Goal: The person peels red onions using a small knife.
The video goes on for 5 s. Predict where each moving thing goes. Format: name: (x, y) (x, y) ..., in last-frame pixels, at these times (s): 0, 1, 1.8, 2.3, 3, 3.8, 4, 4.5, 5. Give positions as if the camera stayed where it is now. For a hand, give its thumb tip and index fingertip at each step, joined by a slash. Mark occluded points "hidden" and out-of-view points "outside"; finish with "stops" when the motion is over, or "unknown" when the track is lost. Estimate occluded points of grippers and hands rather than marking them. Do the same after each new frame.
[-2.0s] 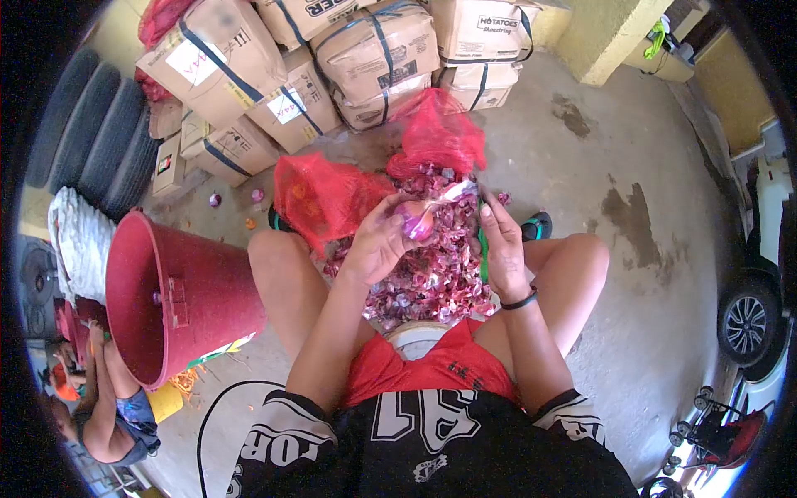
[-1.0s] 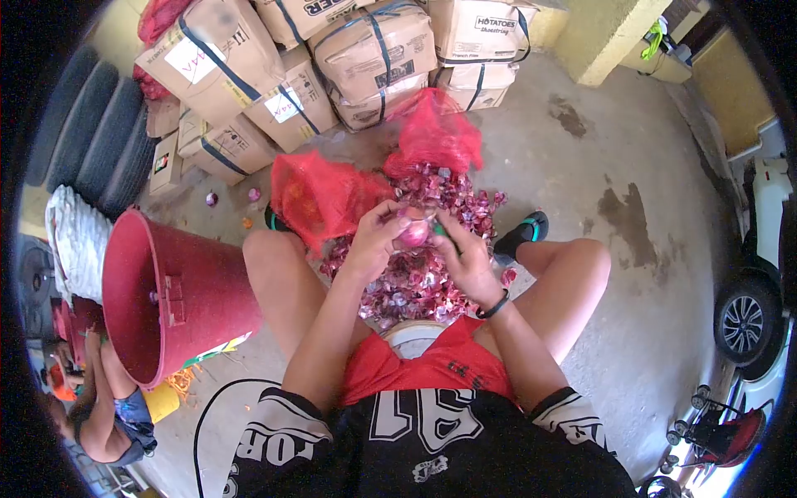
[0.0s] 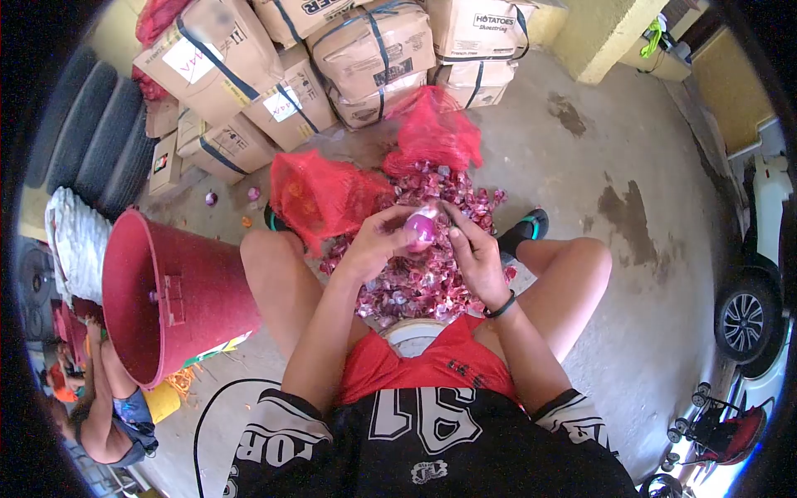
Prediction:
small knife with green handle: (451, 224) (436, 232) (444, 225) (435, 228) (434, 231) (449, 224) (434, 234) (453, 219) (438, 234)
red onion: (420, 230) (410, 217) (407, 210) (410, 211) (405, 209) (409, 215) stops
left hand: (415, 234)/(421, 214) (406, 220)/(404, 197) (405, 215)/(398, 190) (411, 218)/(402, 191) (407, 215)/(397, 190) (407, 227)/(402, 194) (415, 228)/(405, 195) (416, 228)/(408, 197) (417, 229)/(410, 200)
right hand: (452, 232)/(448, 205) (437, 244)/(437, 209) (441, 233)/(442, 202) (434, 240)/(436, 206) (433, 245)/(436, 208) (445, 234)/(447, 206) (434, 248)/(439, 208) (450, 229)/(449, 202) (435, 241)/(430, 213)

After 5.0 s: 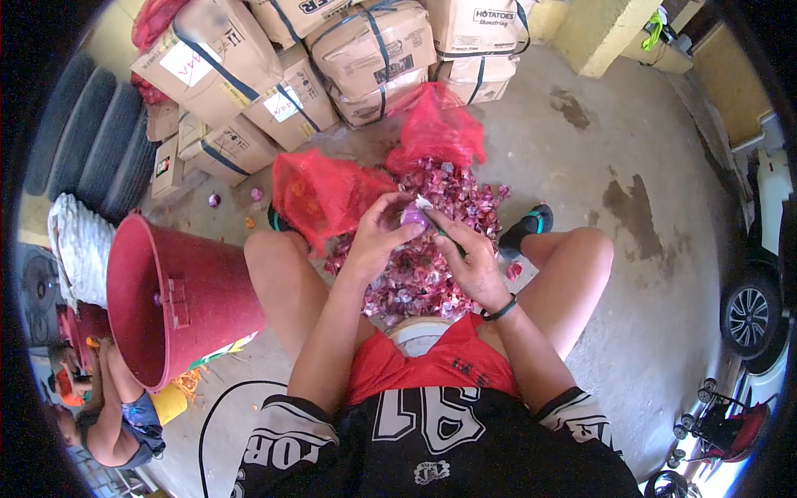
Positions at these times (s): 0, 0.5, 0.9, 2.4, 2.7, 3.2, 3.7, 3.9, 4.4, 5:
small knife with green handle: (442, 233) (452, 218) (455, 219) (451, 224) (442, 233) (477, 234) (437, 227) (438, 226) (438, 226) (470, 235)
red onion: (415, 219) (423, 225) (422, 220) (414, 215) (409, 215) (414, 216) (409, 202) (408, 203) (409, 202) (413, 221)
left hand: (420, 228)/(413, 198) (421, 237)/(420, 200) (417, 224)/(412, 195) (417, 224)/(405, 189) (418, 227)/(406, 190) (407, 226)/(406, 187) (404, 211)/(404, 184) (407, 213)/(403, 183) (407, 213)/(402, 184) (387, 211)/(417, 189)
right hand: (439, 239)/(433, 211) (450, 224)/(446, 199) (452, 227)/(447, 201) (446, 235)/(445, 198) (440, 247)/(434, 212) (472, 213)/(469, 187) (434, 240)/(438, 201) (435, 237)/(436, 202) (434, 237)/(433, 202) (467, 218)/(463, 188)

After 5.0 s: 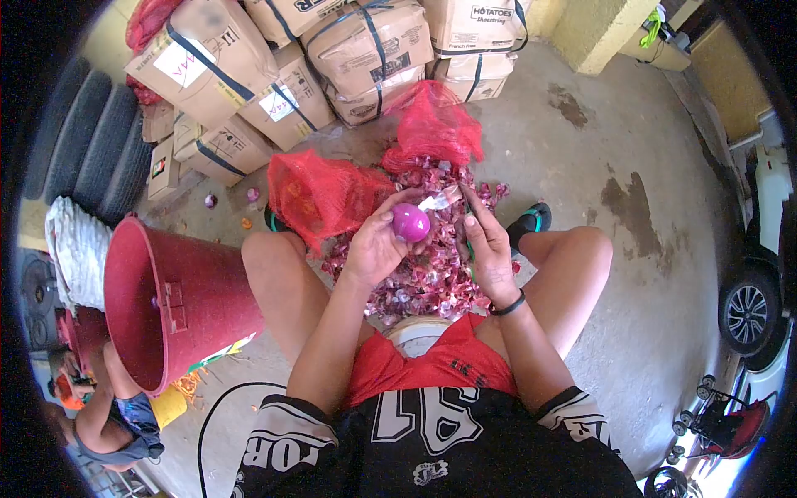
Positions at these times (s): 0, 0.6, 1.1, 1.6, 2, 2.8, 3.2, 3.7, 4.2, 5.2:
small knife with green handle: (470, 237) (455, 220) (449, 227) (449, 219) (440, 212) (436, 215) (417, 200) (428, 232) (431, 231) (432, 228)
red onion: (411, 223) (395, 244) (145, 219) hidden hidden hidden hidden hidden hidden hidden
red onion: hidden hidden hidden hidden hidden hidden (292, 186) (393, 204) (402, 215) (402, 207)
red mesh sack of onions: (323, 195) (323, 195) (323, 195) (328, 190) (336, 200) (330, 207) (324, 178) (318, 192) stops
left hand: (385, 213)/(416, 190) (371, 230)/(412, 200) (143, 236)/(147, 207) (334, 199)/(341, 191) (365, 207)/(366, 206) (349, 216)/(348, 211) (305, 184)/(288, 175) (386, 221)/(378, 187) (409, 229)/(393, 196) (399, 214)/(397, 187)
right hand: (466, 219)/(462, 189) (453, 222)/(449, 196) (445, 234)/(447, 211) (441, 226)/(448, 208) (434, 218)/(437, 201) (431, 223)/(433, 204) (423, 213)/(415, 187) (431, 246)/(430, 210) (433, 241)/(435, 207) (430, 239)/(435, 202)

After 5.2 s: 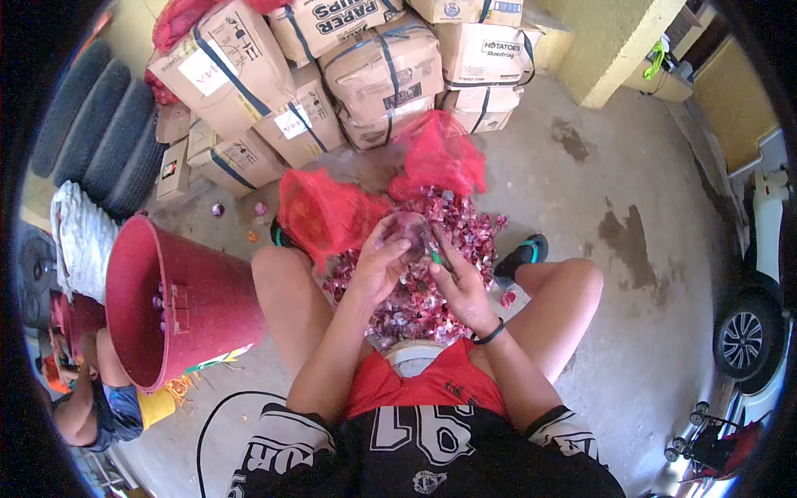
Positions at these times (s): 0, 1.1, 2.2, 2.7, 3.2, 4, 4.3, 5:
small knife with green handle: (435, 255) (452, 275) (435, 257) (446, 278) (476, 259) (435, 260) (439, 258) (453, 258)
red onion: (407, 234) (422, 245) (412, 240) (409, 237) (416, 250) (417, 238) (415, 240) (419, 245)
left hand: (405, 241)/(404, 215) (412, 251)/(413, 225) (416, 247)/(402, 224) (408, 243)/(408, 219) (412, 258)/(416, 227) (418, 248)/(409, 219) (416, 251)/(412, 225) (413, 257)/(411, 223)
right hand: (432, 266)/(438, 232) (452, 257)/(440, 237) (431, 267)/(435, 231) (442, 265)/(428, 242) (477, 236)/(471, 219) (432, 270)/(445, 231) (436, 265)/(442, 229) (449, 267)/(446, 243)

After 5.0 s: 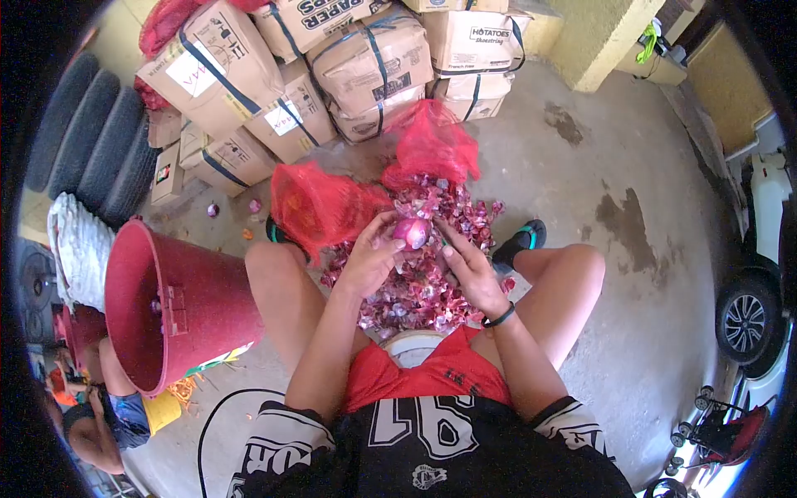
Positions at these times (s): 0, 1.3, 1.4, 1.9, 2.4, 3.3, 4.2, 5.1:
small knife with green handle: (447, 244) (433, 245) (432, 246) (434, 242) (429, 244) (453, 236) (468, 237) (466, 241)
red onion: (411, 232) (407, 230) (406, 230) (406, 230) (402, 229) (418, 241) (426, 242) (411, 236)
left hand: (405, 244)/(402, 210) (414, 239)/(398, 216) (414, 239)/(398, 216) (415, 239)/(400, 217) (414, 238)/(398, 216) (427, 257)/(412, 226) (427, 251)/(420, 223) (400, 235)/(409, 216)
right hand: (442, 253)/(439, 229) (428, 256)/(434, 218) (427, 257)/(431, 219) (431, 249)/(433, 212) (430, 253)/(426, 221) (440, 240)/(447, 232) (446, 240)/(445, 239) (454, 245)/(466, 211)

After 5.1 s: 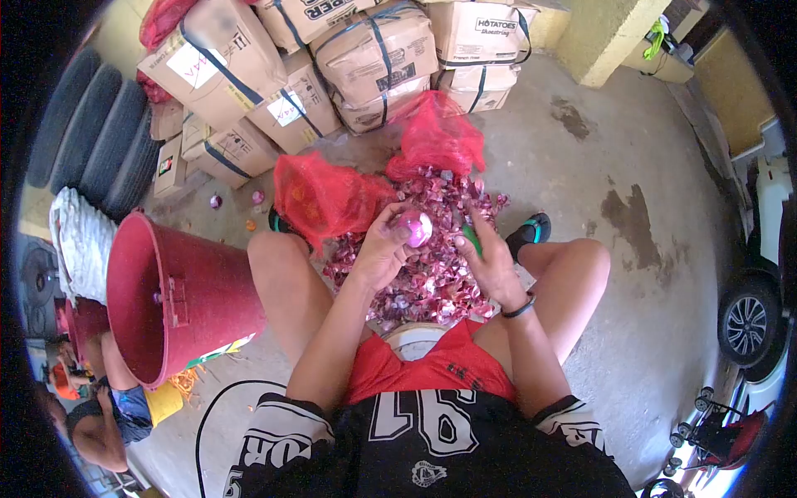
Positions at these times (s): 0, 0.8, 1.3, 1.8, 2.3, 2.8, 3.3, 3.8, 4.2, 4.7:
small knife with green handle: (470, 233) (454, 234) (437, 249) (447, 245) (477, 236) (452, 251) (438, 251) (436, 242) (435, 234) (437, 235)
red onion: (413, 228) (411, 229) (415, 225) (417, 230) (418, 224) (394, 220) (145, 261) hidden hidden hidden
left hand: (402, 226)/(412, 207) (404, 236)/(412, 206) (418, 236)/(409, 203) (415, 231)/(413, 202) (401, 225)/(404, 198) (382, 228)/(385, 195) (208, 182)/(217, 170) (353, 204)/(354, 199) (344, 219)/(344, 213) (316, 210)/(310, 205)
right hand: (458, 237)/(470, 203) (449, 243)/(446, 213) (437, 255)/(438, 218) (448, 246)/(438, 221) (489, 215)/(472, 209) (449, 258)/(449, 236) (431, 257)/(435, 238) (431, 249)/(433, 232) (431, 242)/(429, 221) (432, 242)/(435, 225)

